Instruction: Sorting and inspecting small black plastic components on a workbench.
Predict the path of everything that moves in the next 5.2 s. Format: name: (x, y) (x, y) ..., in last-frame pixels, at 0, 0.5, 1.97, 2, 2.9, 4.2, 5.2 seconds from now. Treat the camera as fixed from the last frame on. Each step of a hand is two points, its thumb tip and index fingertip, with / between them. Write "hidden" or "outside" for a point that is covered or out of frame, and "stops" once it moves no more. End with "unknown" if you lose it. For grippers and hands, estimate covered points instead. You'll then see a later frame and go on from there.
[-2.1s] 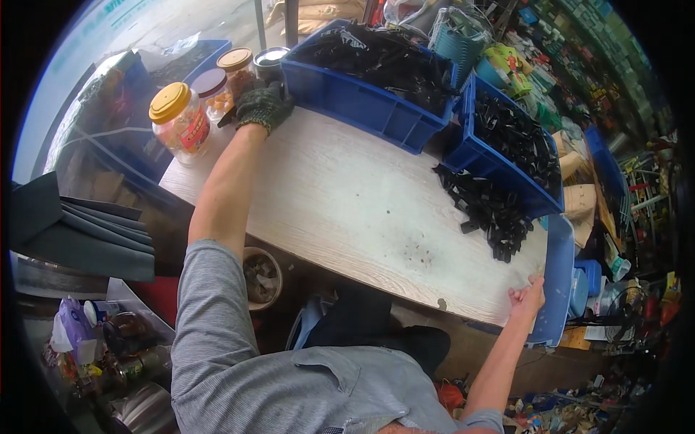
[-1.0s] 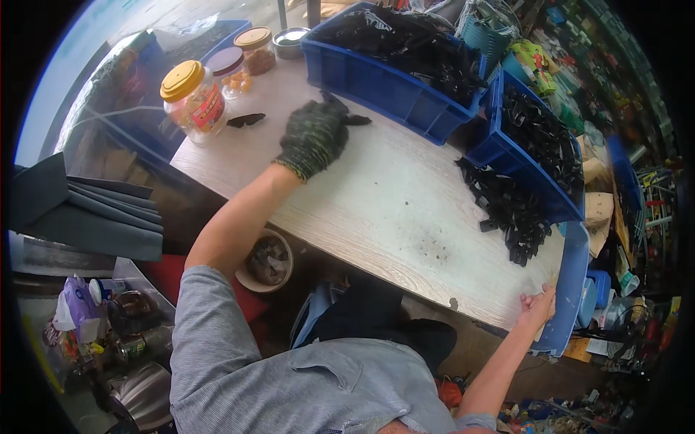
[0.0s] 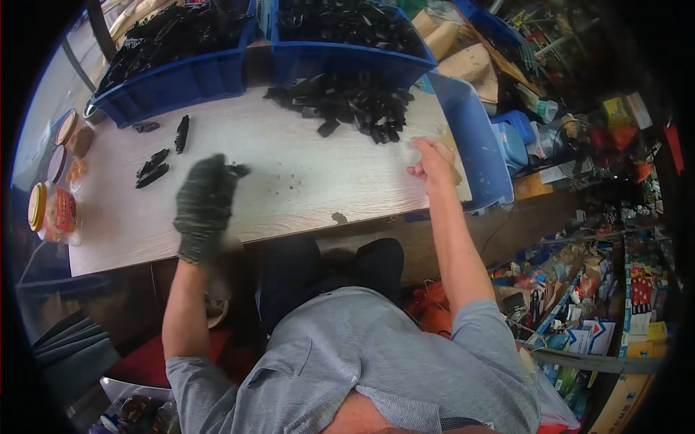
long black plastic piece: (236, 171) (288, 172) (267, 186) (269, 181) (386, 188) hidden hidden
small black plastic clip: hidden (393, 134) (361, 169) (361, 170) hidden hidden hidden
small black plastic clip: hidden hidden hidden hidden hidden (404, 143) (360, 170)
left hand: (223, 172)/(218, 154) (256, 169)/(252, 154) (269, 159)/(259, 140) (260, 162)/(252, 144) (362, 180)/(355, 158) (373, 177)/(368, 155) (147, 164)/(136, 166)
right hand: (417, 140)/(417, 142) (393, 137)/(399, 137) (369, 157)/(365, 173) (370, 156)/(364, 173) (380, 162)/(377, 181) (405, 141)/(405, 143) (368, 158)/(361, 178)

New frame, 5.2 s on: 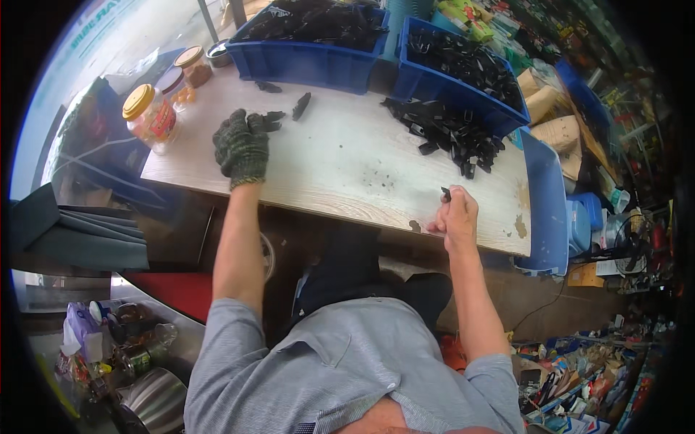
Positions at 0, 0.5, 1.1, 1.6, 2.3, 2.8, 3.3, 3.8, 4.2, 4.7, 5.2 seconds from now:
long black plastic piece: (269, 127) (307, 135) (438, 202) hidden hidden hidden hidden hidden hidden hidden hidden
long black plastic piece: (271, 116) (271, 116) (271, 116) (271, 116) (315, 130) (345, 152) (345, 152) (345, 152) (357, 148) (442, 204) (449, 203)
small black plastic clip: hidden hidden hidden hidden hidden (477, 176) (453, 197) (441, 192) (450, 198) (451, 199) hidden
left hand: (262, 116)/(250, 114) (300, 144)/(296, 132) (431, 198)/(434, 189) (448, 209)/(450, 193) (315, 142)/(317, 127) (389, 175)/(395, 157) (446, 193)/(454, 179) (438, 180)/(435, 175) (353, 158)/(349, 142) (431, 206)/(432, 196) (445, 208)/(445, 191)
right hand: (455, 185)/(443, 201) (460, 185)/(447, 200) (463, 194)/(452, 206) (466, 196)/(456, 205) (489, 178)/(489, 185) (477, 180)/(477, 185) (456, 195)/(452, 202) (445, 189)/(440, 193) (459, 188)/(447, 201) (462, 192)/(450, 200) (462, 193)/(456, 213)

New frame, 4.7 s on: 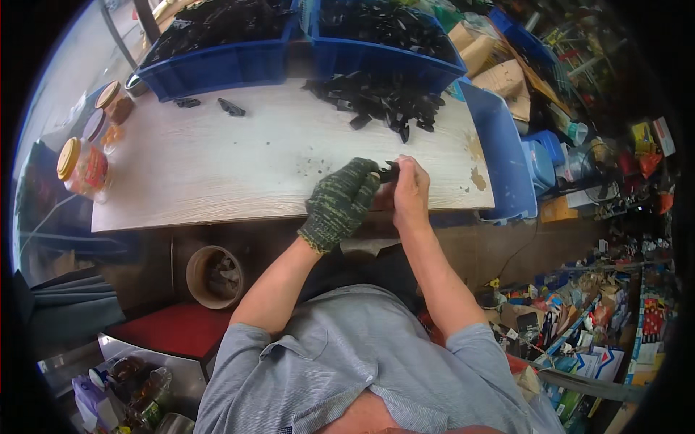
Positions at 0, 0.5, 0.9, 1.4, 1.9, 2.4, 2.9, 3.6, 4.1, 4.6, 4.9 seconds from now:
long black plastic piece: (384, 175) (392, 172) (463, 145) hidden hidden hidden hidden hidden hidden hidden hidden
long black plastic piece: (231, 107) (231, 107) (231, 107) (231, 107) (231, 107) (231, 107) (249, 114) (272, 124) (367, 174) (378, 174) (470, 139)
small black plastic clip: hidden hidden (405, 134) (402, 132) (386, 164) (372, 168) (368, 172) (369, 168) (376, 167) hidden hidden
left hand: (372, 181)/(371, 171) (388, 178)/(384, 161) (360, 176)/(358, 162) (366, 178)/(362, 160) (383, 153)/(385, 144) (372, 171)/(369, 157) (236, 116)/(242, 95) (265, 140)/(261, 128) (349, 178)/(352, 166) (363, 175)/(359, 154) (366, 182)/(365, 162)
right hand: (403, 157)/(392, 169) (403, 159)/(401, 181) (480, 140)/(470, 144) (400, 136)/(407, 141) (392, 162)/(394, 162) (383, 155)/(375, 169) (383, 156)/(373, 170) (387, 158)/(374, 170) (387, 160)/(377, 174) (394, 160)/(388, 175) (483, 139)/(474, 139)

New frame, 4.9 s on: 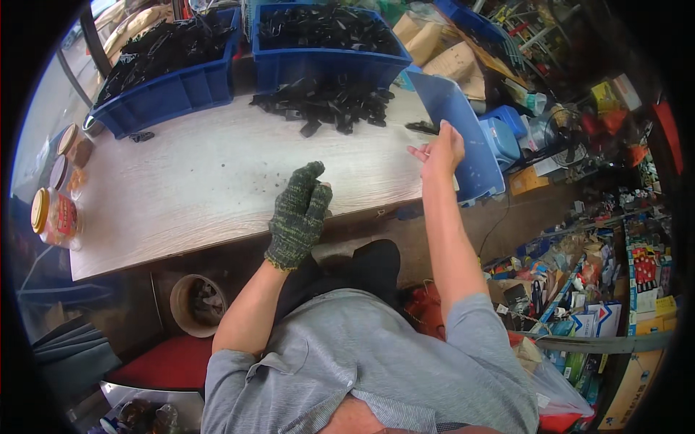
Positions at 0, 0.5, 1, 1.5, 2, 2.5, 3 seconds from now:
long black plastic piece: (141, 137) (141, 137) (141, 137) (141, 137) (170, 131) (201, 127) (241, 147)
small black plastic clip: hidden (373, 120) (347, 164) (324, 164) (332, 162) stops
left hand: (323, 188)/(319, 169) (331, 192)/(326, 173) (335, 161)/(334, 145) (303, 157)/(298, 143) (186, 143)/(184, 131) (193, 135)/(188, 135) (232, 160)/(231, 151)
right hand: (436, 125)/(427, 127) (375, 125)/(379, 127) (347, 157)/(347, 163) (328, 156)/(324, 167) (337, 151)/(332, 167) (340, 149)/(334, 164) (345, 149)/(335, 166)

